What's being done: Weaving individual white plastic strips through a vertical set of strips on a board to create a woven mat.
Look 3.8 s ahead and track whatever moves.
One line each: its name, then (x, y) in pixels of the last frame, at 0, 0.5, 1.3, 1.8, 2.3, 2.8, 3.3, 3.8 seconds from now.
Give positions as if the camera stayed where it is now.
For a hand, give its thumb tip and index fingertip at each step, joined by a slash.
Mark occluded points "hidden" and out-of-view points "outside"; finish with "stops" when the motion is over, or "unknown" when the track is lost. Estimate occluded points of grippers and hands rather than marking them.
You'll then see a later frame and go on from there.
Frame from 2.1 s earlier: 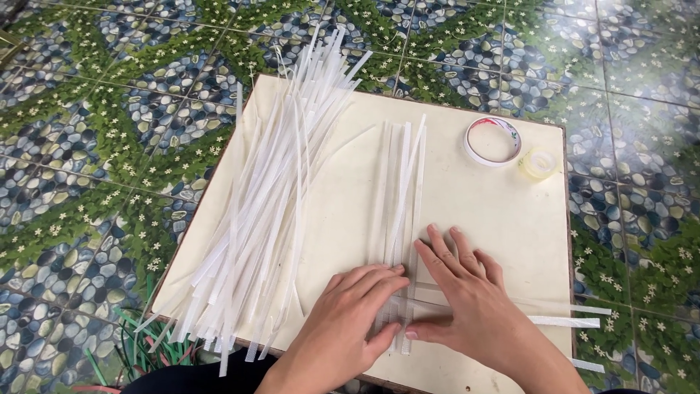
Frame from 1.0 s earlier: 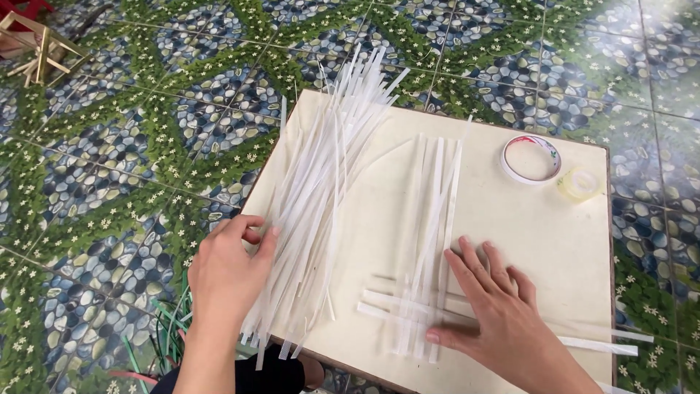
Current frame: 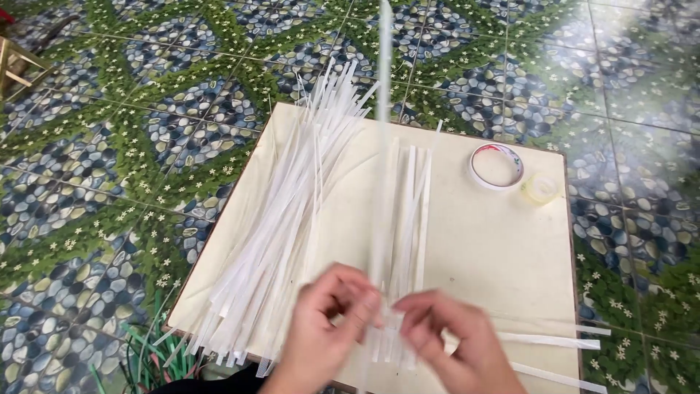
translucent white plastic strip: (381, 202) (486, 204) (434, 243) (433, 236) stops
left hand: (374, 294)/(368, 292) (405, 314)/(411, 304) (410, 335)/(410, 325) (410, 333)/(409, 322) (406, 335)/(410, 313) (405, 334)/(417, 317) (428, 348)/(416, 321) (430, 346)/(412, 321)
right hand: (412, 327)/(403, 316) (468, 283)/(466, 296) (438, 276)/(439, 281) (433, 292)/(433, 261) (429, 296)/(427, 260) stops

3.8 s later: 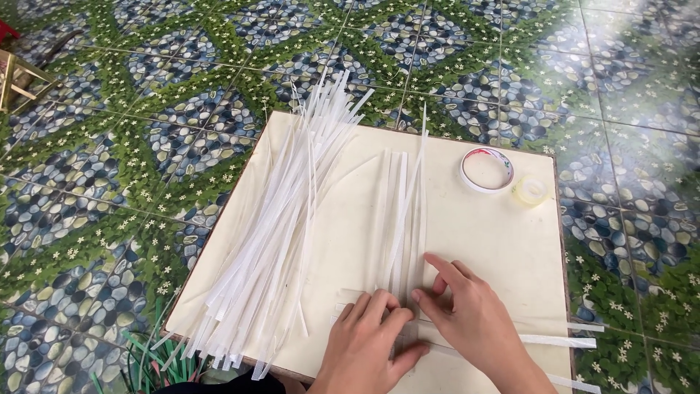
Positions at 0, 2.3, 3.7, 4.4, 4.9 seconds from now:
translucent white plastic strip: (421, 239) (426, 293) (397, 291) (399, 286) (399, 284)
left hand: (423, 348)/(405, 323) (411, 340)/(415, 392) (393, 310)/(400, 300) (393, 310)/(402, 307) (392, 307)/(399, 314)
right hand: (419, 297)/(423, 265) (422, 306)/(405, 313) (392, 328)/(388, 346) stops

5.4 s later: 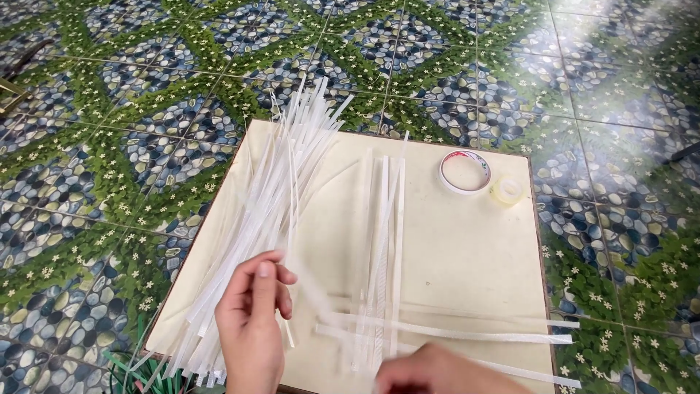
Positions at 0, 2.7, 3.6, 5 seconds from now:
translucent white plastic strip: (312, 291) (418, 254) (422, 236) (426, 240)
left hand: (266, 268)/(285, 257) outside (414, 323)/(420, 309) (435, 348)/(424, 309)
right hand: (385, 380)/outside (432, 286)/(432, 271) (431, 313)/(423, 274) (431, 317)/(422, 273)

